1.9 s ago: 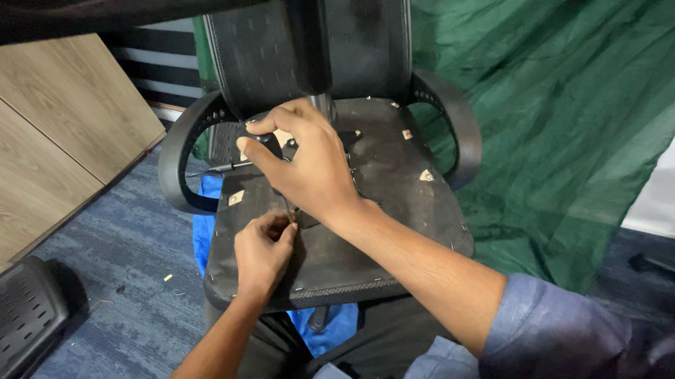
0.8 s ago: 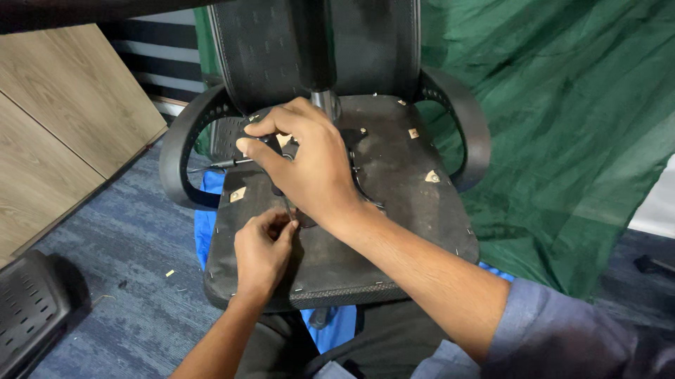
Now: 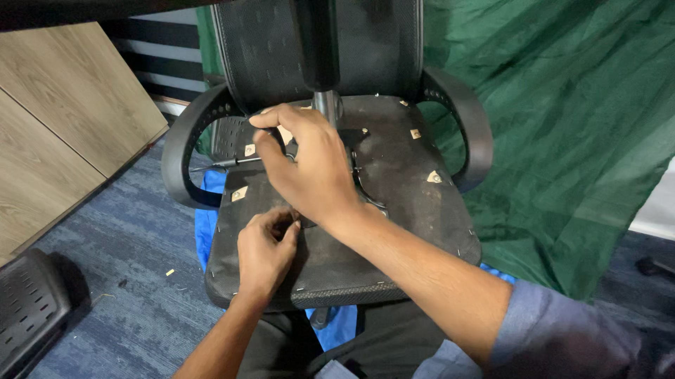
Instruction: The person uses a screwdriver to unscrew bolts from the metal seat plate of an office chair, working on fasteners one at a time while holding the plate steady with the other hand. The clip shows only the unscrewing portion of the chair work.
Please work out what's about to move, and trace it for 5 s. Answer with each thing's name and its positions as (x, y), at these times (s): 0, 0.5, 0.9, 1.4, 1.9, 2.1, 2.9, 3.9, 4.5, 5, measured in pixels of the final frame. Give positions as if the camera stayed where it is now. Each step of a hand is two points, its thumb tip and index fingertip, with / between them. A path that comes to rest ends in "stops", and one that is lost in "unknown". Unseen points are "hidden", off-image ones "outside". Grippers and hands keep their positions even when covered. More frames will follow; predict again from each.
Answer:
right hand: (259, 135)/(253, 122) (249, 140)/(246, 124) (261, 140)/(252, 125) (264, 142)/(257, 125) (251, 142)/(243, 130) (245, 147)/(251, 137) (255, 135)/(248, 119) (251, 143)/(241, 127) (238, 152)/(240, 137) (233, 150)/(244, 137)

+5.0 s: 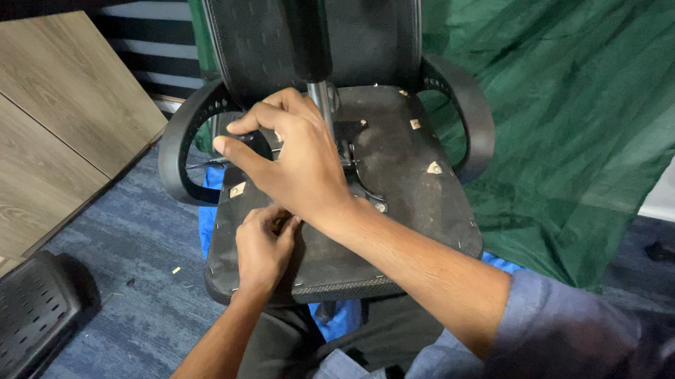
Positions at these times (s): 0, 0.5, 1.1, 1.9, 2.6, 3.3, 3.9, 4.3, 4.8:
black-handled screwdriver: (262, 152) (256, 152) (271, 171) (271, 174) (263, 167) (253, 153) (254, 153) (269, 151) (272, 152)
right hand: (227, 148)/(239, 134) (229, 146)/(239, 131) (223, 143)/(249, 129) (226, 140)/(242, 121) (225, 145)/(242, 131) (234, 144)/(226, 121) (224, 145)/(233, 130) (241, 144)/(259, 127) (242, 143)/(249, 128)

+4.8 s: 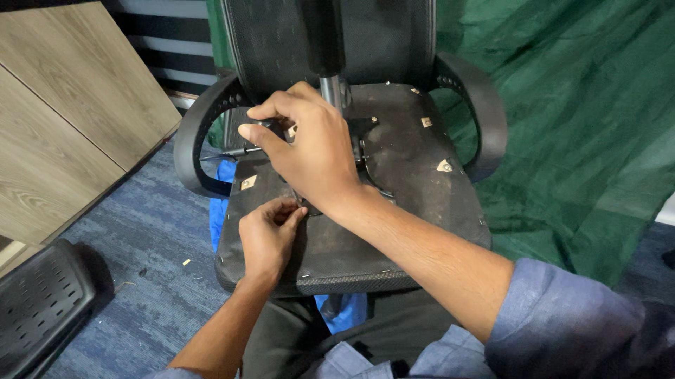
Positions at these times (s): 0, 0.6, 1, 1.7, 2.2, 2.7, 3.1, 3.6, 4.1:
right hand: (250, 132)/(257, 117) (254, 127)/(252, 106) (243, 142)/(254, 123) (251, 146)/(254, 130) (252, 139)/(258, 130) (257, 138)/(263, 128) (257, 139)/(265, 125) (246, 138)/(253, 126) (250, 134)/(251, 126)

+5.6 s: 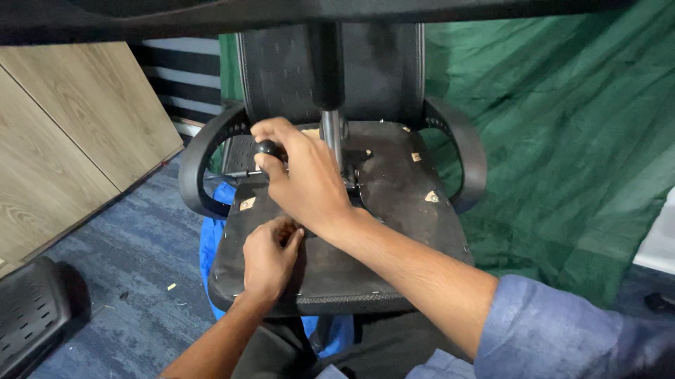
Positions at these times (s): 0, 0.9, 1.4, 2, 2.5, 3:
black-handled screwdriver: (278, 166) (284, 179) (287, 178) (280, 178) (280, 180) (283, 183)
right hand: (261, 159)/(257, 137) (267, 152)/(273, 137) (275, 150)/(285, 139) (268, 149)/(268, 133) (263, 148)/(268, 138) (268, 157)/(273, 141)

